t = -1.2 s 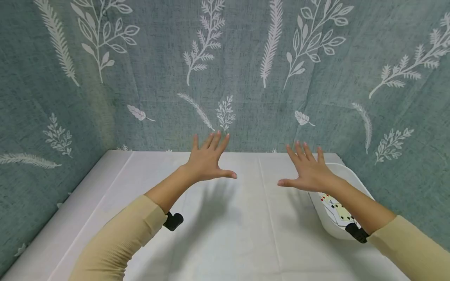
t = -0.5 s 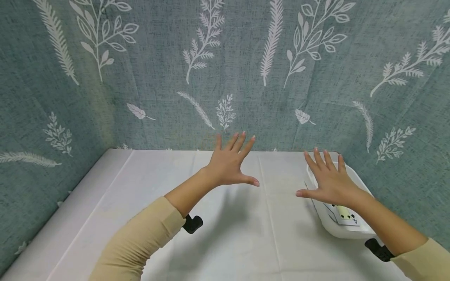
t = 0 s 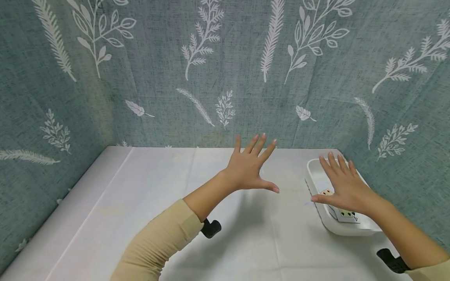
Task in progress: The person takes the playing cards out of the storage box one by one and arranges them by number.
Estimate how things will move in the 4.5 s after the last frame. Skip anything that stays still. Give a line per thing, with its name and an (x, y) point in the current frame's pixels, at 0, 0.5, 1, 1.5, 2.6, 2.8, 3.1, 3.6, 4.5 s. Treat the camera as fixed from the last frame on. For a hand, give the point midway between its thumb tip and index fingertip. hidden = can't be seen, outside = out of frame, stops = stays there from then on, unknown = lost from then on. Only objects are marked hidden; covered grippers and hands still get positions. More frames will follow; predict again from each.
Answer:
white plastic storage box: (344, 197) (344, 197) (344, 197) (344, 197) (346, 196) (344, 195) (338, 194) (329, 193) (308, 192)
left hand: (270, 164) (291, 171) (302, 175) (308, 185) (322, 202) (321, 202) (316, 202) (307, 201) (285, 200)
right hand: (311, 175) (327, 180) (349, 184) (362, 193) (367, 205) (365, 206) (359, 205) (349, 203) (327, 202)

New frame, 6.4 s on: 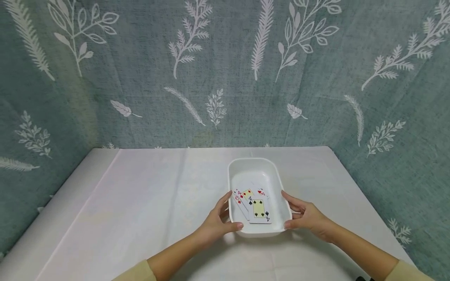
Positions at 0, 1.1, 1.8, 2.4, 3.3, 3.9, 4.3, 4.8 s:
white plastic storage box: (258, 197) (240, 204) stops
four of spades card: (259, 208) (259, 208) (259, 208) (259, 208) (259, 208) (238, 210) (238, 199) (221, 175)
left hand: (231, 206) (211, 215) (203, 200) (219, 184) (232, 207) (231, 205) (233, 191) (215, 167)
right hand: (277, 207) (258, 215) stops

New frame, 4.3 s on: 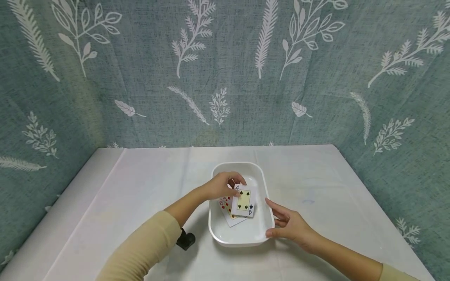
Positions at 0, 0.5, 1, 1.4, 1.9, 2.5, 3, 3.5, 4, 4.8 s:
four of spades card: (243, 200) (227, 176) (199, 163) (189, 167) (197, 175) stops
left hand: (237, 190) (219, 166) (192, 154) (182, 158) (191, 165) (190, 166) (191, 167) (192, 167) (203, 164) (233, 180)

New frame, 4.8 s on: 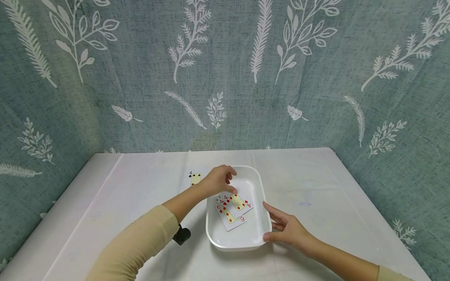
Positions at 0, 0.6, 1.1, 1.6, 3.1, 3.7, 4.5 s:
four of diamonds card: (238, 202) (239, 202) (239, 205) (239, 207) (243, 195) (223, 186) (188, 170)
left hand: (230, 183) (228, 198) (228, 199) (229, 200) (235, 184) (216, 175) (180, 161)

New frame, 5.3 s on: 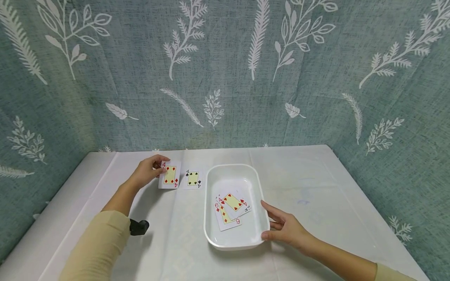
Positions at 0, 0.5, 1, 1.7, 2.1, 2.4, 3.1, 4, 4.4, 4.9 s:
left hand: (163, 165) (165, 170) (164, 172) (166, 174) (182, 171) (194, 167) (224, 179) (232, 206) (232, 205) (231, 190)

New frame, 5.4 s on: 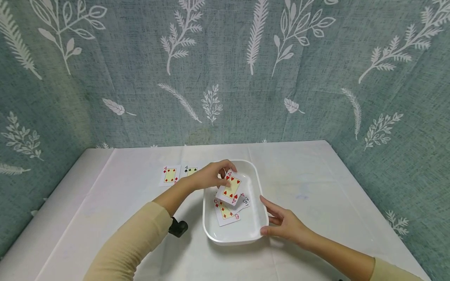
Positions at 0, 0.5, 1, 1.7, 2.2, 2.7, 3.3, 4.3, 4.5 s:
four of hearts card: (231, 187) (225, 175) (203, 169) (169, 167) (155, 169) (147, 172) (144, 175) (148, 177) (147, 177)
left hand: (228, 179) (218, 166) (196, 161) (162, 158) (148, 159) (141, 162) (137, 167) (140, 171) (139, 171)

